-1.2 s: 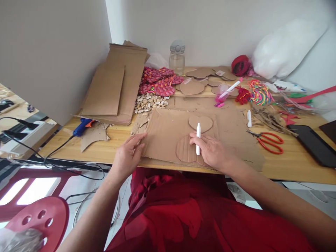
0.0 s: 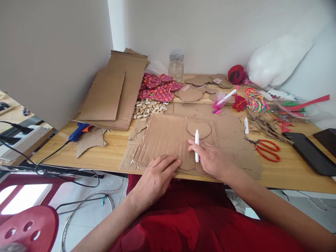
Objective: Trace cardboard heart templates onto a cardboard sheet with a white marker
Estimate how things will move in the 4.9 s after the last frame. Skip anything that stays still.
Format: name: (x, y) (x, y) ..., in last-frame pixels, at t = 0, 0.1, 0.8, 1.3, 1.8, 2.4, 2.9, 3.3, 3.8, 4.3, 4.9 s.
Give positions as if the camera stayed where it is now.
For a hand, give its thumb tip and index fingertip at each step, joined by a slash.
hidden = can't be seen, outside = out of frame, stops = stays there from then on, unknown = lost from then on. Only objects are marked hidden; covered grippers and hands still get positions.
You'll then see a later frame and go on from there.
rectangular cardboard sheet: (176, 144) (176, 144) (176, 144) (176, 144) (176, 144) (176, 143) (177, 139) (178, 139) (178, 139) stops
left hand: (173, 172)/(182, 162) (173, 172)/(181, 162) (174, 172)/(182, 162) (173, 173)/(182, 162) (172, 171)/(178, 156) (169, 165)/(179, 157) (171, 162)/(180, 153) (167, 137)/(171, 130) (172, 123)/(173, 117) (173, 124)/(174, 120) (165, 153)/(163, 159)

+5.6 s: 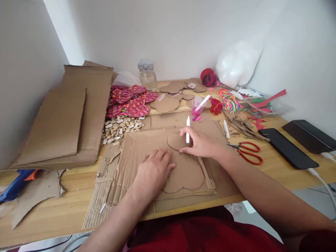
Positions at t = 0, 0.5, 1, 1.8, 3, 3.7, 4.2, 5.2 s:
white marker: (188, 130) (223, 113) (212, 115) (197, 125) (167, 126) (192, 134) (199, 128) (199, 126)
small cardboard heart: (178, 141) (203, 120) (196, 127) (188, 142) (139, 152) stops
large cardboard heart: (181, 174) (181, 174) (181, 175) (188, 186) (185, 187) (183, 193) (172, 155) (173, 144)
left hand: (171, 163)/(170, 155) (174, 164)/(171, 155) (186, 184)/(178, 153) (197, 210)/(186, 169) (196, 213)/(190, 182) (167, 210)/(177, 198) (168, 141)/(171, 141) (177, 160)/(177, 142)
right hand: (181, 149)/(182, 136) (208, 115)/(215, 112) (200, 122)/(203, 119) (189, 135)/(189, 133) (160, 137)/(158, 134) (186, 144)/(184, 143) (191, 137)/(189, 135) (194, 136)/(190, 128)

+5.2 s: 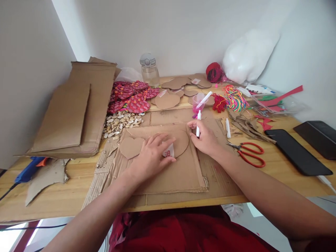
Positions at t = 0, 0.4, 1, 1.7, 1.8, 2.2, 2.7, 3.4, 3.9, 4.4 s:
white marker: (198, 124) (197, 124) (196, 125) (192, 128) (193, 128) (192, 128) (192, 127) (192, 128) (191, 129) (193, 125)
left hand: (173, 157)/(174, 139) (176, 150)/(179, 138) (177, 150)/(183, 140) (177, 154)/(184, 144) (177, 155)/(184, 145) (176, 154)/(185, 144) (171, 156)/(183, 143) (172, 157)/(184, 144) (172, 155)/(184, 143) (172, 153)/(180, 142)
right hand: (192, 134)/(189, 126) (192, 135)/(187, 126) (192, 135)/(186, 125) (193, 140)/(183, 129) (194, 141)/(183, 129) (194, 141)/(182, 129) (194, 141)/(182, 128) (191, 139)/(179, 132) (192, 139)/(177, 132) (189, 139)/(181, 126)

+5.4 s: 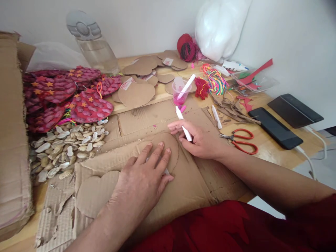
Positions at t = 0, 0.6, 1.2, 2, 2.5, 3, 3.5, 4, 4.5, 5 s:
white marker: (184, 124) (187, 122) (187, 123) (185, 124) (185, 124) (183, 126) (137, 137) (117, 152) (114, 158) (111, 154)
left hand: (166, 171)/(170, 151) (165, 171)/(169, 151) (165, 169)/(169, 151) (169, 169)/(170, 150) (173, 172)/(170, 149) (174, 170)/(170, 149) (167, 169)/(170, 149) (163, 170)/(168, 155) (163, 169)/(169, 153) (166, 169)/(168, 153)
right hand: (181, 138)/(169, 128) (184, 136)/(173, 126) (184, 136)/(173, 126) (180, 130)/(174, 124) (180, 132)/(173, 125) (183, 130)/(172, 127) (125, 140)/(134, 141) (109, 162)/(118, 161) (106, 168)/(118, 165) (105, 168)/(117, 164)

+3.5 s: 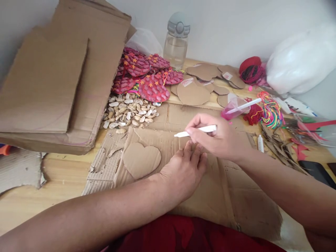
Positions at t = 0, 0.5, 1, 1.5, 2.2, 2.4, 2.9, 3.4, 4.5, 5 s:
white marker: (196, 131) (176, 135) (172, 138) (173, 134) (175, 142) (175, 137) (175, 135) (174, 137) (180, 128) (191, 125)
right hand: (187, 129)/(189, 133) (168, 139)/(172, 142) (164, 143)/(172, 145) (164, 143)/(172, 144) (166, 149)/(175, 149) (166, 145)/(174, 146) (165, 141)/(173, 143) (166, 140)/(173, 143) (174, 131)/(179, 134) (181, 127)/(187, 130)

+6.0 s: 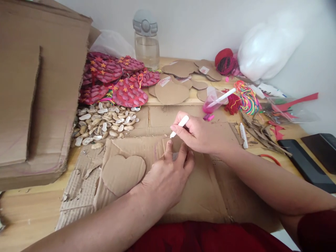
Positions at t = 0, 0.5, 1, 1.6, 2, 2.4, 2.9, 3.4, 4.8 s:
white marker: (180, 126) (184, 127) (185, 128) (188, 125) (191, 123) (193, 123) (201, 124) (199, 124) (213, 133)
right hand: (173, 127)/(179, 131) (176, 128)/(183, 132) (179, 128)/(184, 132) (180, 126)/(187, 130) (183, 123)/(190, 127) (186, 124)/(192, 127) (192, 123)/(199, 129) (193, 123)/(199, 127) (206, 132)/(214, 138)

